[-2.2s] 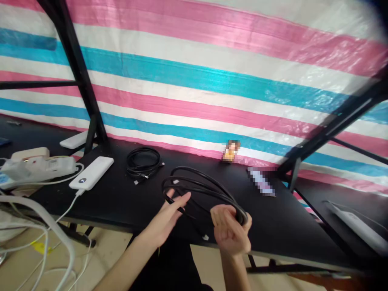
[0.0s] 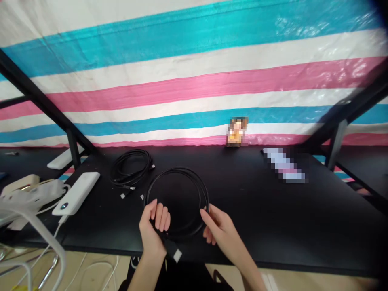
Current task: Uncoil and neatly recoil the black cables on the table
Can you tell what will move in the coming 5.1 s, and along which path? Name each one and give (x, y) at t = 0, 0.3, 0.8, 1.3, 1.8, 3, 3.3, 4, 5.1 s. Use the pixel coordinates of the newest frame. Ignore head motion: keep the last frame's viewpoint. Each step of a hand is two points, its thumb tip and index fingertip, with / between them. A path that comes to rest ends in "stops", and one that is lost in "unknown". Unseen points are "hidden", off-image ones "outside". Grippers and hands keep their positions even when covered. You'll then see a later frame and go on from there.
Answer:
black cable: (177, 202) (185, 200) (185, 190) (189, 194) (186, 195) (174, 195) (172, 192) stops
left hand: (158, 201)/(152, 221) (170, 201)/(167, 208) (166, 211)/(144, 202) (166, 213)/(155, 200) (169, 214)/(164, 205) (160, 185)/(161, 176) (157, 183)/(160, 178) stops
right hand: (199, 209)/(203, 220) (199, 207)/(201, 198) (202, 191)/(200, 178) (203, 191)/(199, 179) (203, 189)/(198, 178) (194, 188)/(197, 182) (193, 180)/(192, 175) (187, 178)/(189, 174) (187, 179)/(186, 175)

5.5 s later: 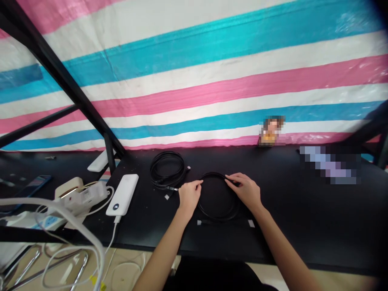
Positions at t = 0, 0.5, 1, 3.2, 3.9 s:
black cable: (167, 171) (167, 167) (158, 170) (183, 192) (167, 191)
left hand: (199, 183)/(201, 177) (182, 173)/(177, 169) (174, 163)/(171, 163) (180, 215)/(176, 206) (148, 189)/(149, 202)
right hand: (227, 178)/(226, 177) (239, 172)/(234, 169) (238, 172)/(232, 169) (236, 176)/(231, 173) (234, 179)/(228, 176)

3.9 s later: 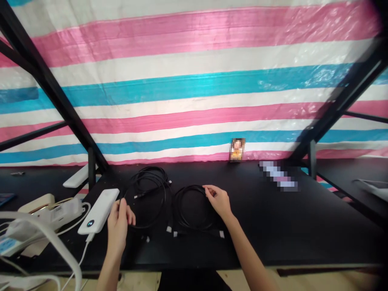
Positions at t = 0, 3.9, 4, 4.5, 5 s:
black cable: (145, 200) (157, 216) (160, 201) (157, 211) (160, 208)
right hand: (207, 189)/(203, 188) (263, 200)/(251, 194) (248, 200)/(235, 192) (215, 214)/(205, 204) (204, 226)/(210, 232)

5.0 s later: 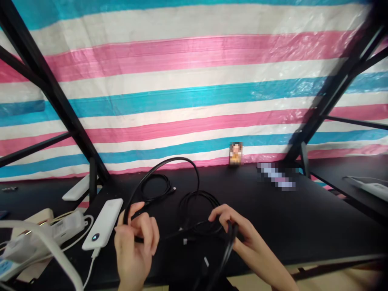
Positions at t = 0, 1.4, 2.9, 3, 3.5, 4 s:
black cable: (179, 210) (212, 227) (207, 248) (205, 249) (203, 237) (196, 230)
left hand: (122, 223)/(145, 205) (181, 216)/(186, 230) (182, 244)/(184, 251) (182, 244)/(183, 253) (182, 228)/(182, 229) (190, 220)/(188, 226)
right hand: (219, 227)/(226, 232) (234, 220)/(227, 227) (228, 217)/(226, 197) (222, 218)/(216, 201) (215, 210)/(210, 202) (200, 212)/(196, 208)

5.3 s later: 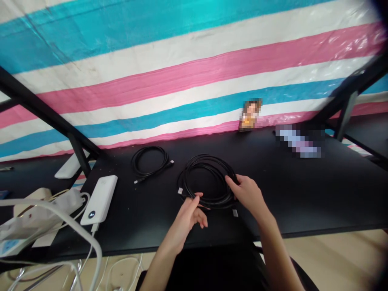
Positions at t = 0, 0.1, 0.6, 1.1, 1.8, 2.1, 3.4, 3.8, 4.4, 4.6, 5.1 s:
black cable: (207, 179) (208, 180) (203, 182) (200, 185) (199, 184) (199, 181) (200, 185) stops
black cable: (150, 162) (150, 162) (150, 162) (150, 162) (150, 162) (150, 162) (172, 167) (324, 252) outside outside outside
left hand: (199, 196)/(205, 198) (204, 210)/(211, 206) (183, 180)/(178, 178) (185, 183)/(182, 181) (181, 176)/(178, 169) (181, 171)/(180, 162) (193, 193)/(191, 190) outside/(304, 275) unknown
right hand: (226, 177)/(232, 189) (225, 178)/(228, 188) (220, 181)/(222, 173) (218, 182)/(216, 170) (217, 179)/(214, 171) (218, 176)/(215, 168) (261, 179)/(240, 173) unknown

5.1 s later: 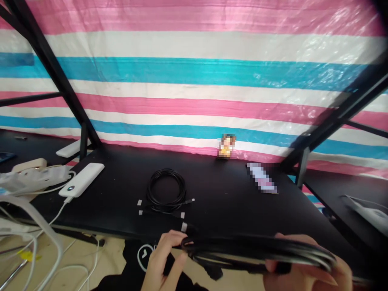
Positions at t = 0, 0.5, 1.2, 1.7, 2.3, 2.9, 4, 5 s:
black cable: (255, 255) (222, 215) (226, 226) (212, 224) (183, 200) (205, 206) (212, 211) (212, 191)
left hand: (182, 251)/(188, 240) (153, 209)/(162, 220) (133, 201)/(141, 204) (172, 220)/(166, 195) (168, 218)/(172, 256) (199, 248)/(208, 238) (132, 206)/(143, 198) (179, 191)/(187, 188)
right hand: (302, 238)/(291, 246) (269, 212)/(265, 208) (255, 227)/(261, 213) (241, 222)/(246, 219) (226, 206)/(222, 202) (206, 210)/(193, 197) (310, 227)/(289, 231) (244, 202)/(229, 189)

